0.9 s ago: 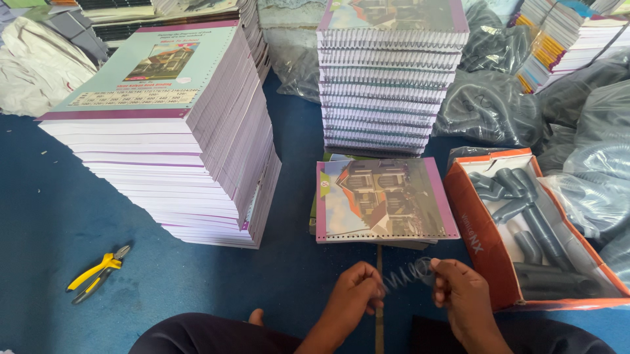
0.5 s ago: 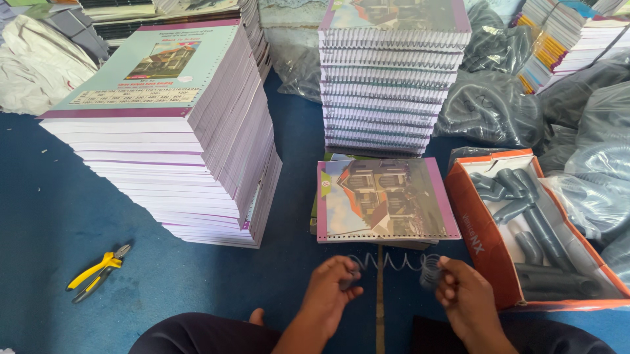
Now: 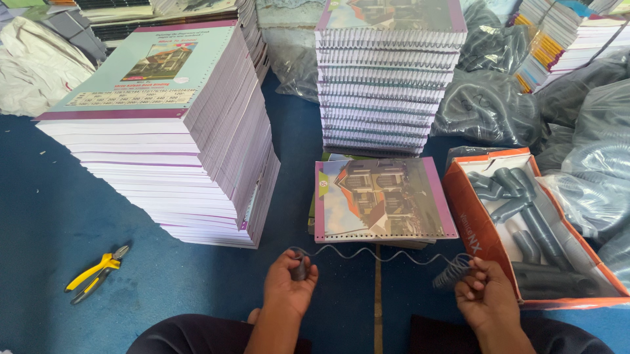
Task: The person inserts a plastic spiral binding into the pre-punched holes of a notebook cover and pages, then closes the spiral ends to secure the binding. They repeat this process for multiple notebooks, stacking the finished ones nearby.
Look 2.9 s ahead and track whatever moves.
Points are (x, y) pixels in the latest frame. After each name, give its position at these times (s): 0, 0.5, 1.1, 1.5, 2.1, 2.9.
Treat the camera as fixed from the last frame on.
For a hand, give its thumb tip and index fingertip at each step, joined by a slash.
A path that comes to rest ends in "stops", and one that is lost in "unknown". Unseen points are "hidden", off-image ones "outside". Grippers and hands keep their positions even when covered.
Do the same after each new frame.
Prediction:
dark gray plastic spiral coil: (379, 256) (387, 266) (383, 286) (387, 283) (403, 268) (383, 255)
left hand: (299, 262)/(292, 254) (348, 276)/(359, 278) (378, 291)/(381, 283) (388, 299)/(385, 276) (374, 277)/(371, 273) (317, 268)/(312, 258)
right hand: (476, 258)/(475, 264) (423, 262)/(421, 271) (387, 288)/(386, 276) (393, 284)/(391, 282) (433, 259)/(433, 266) (453, 257)/(455, 262)

